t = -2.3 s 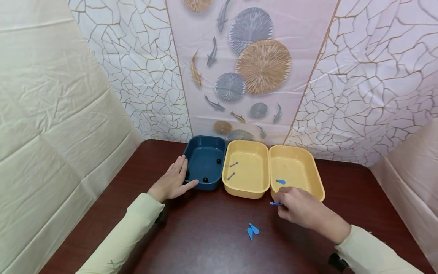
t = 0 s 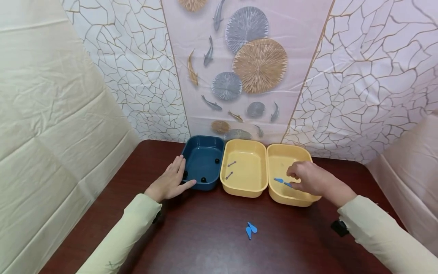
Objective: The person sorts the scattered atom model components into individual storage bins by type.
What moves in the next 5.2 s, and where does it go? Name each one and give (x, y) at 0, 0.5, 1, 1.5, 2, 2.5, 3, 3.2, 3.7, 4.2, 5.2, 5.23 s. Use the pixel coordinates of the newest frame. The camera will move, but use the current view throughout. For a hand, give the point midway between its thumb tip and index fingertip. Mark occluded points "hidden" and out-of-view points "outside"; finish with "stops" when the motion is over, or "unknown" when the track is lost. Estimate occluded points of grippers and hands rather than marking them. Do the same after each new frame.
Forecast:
blue teardrop-shaped model piece: (253, 228) (253, 228) (253, 228) (252, 227) (251, 230) (259, 223) (274, 206) (282, 197) (293, 186) (286, 186) hidden hidden
right hand: (293, 182) (275, 200) (259, 220) (256, 228) (259, 229) (267, 223) (283, 207) (289, 198) (296, 187) (292, 187) (285, 190) (284, 191)

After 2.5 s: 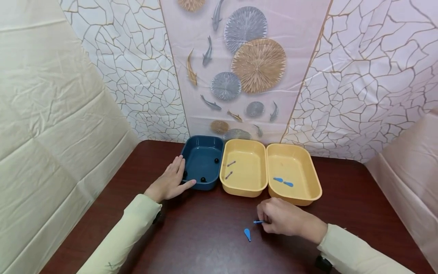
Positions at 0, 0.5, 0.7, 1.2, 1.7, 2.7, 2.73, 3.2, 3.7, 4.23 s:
blue teardrop-shaped model piece: (259, 222) (273, 205) (281, 197) (292, 186) (286, 186) hidden hidden hidden (286, 186) (286, 186)
right hand: (267, 222) (283, 206) (289, 198) (295, 186) (292, 186) (285, 190) (284, 190) (267, 204) (255, 225) (250, 235)

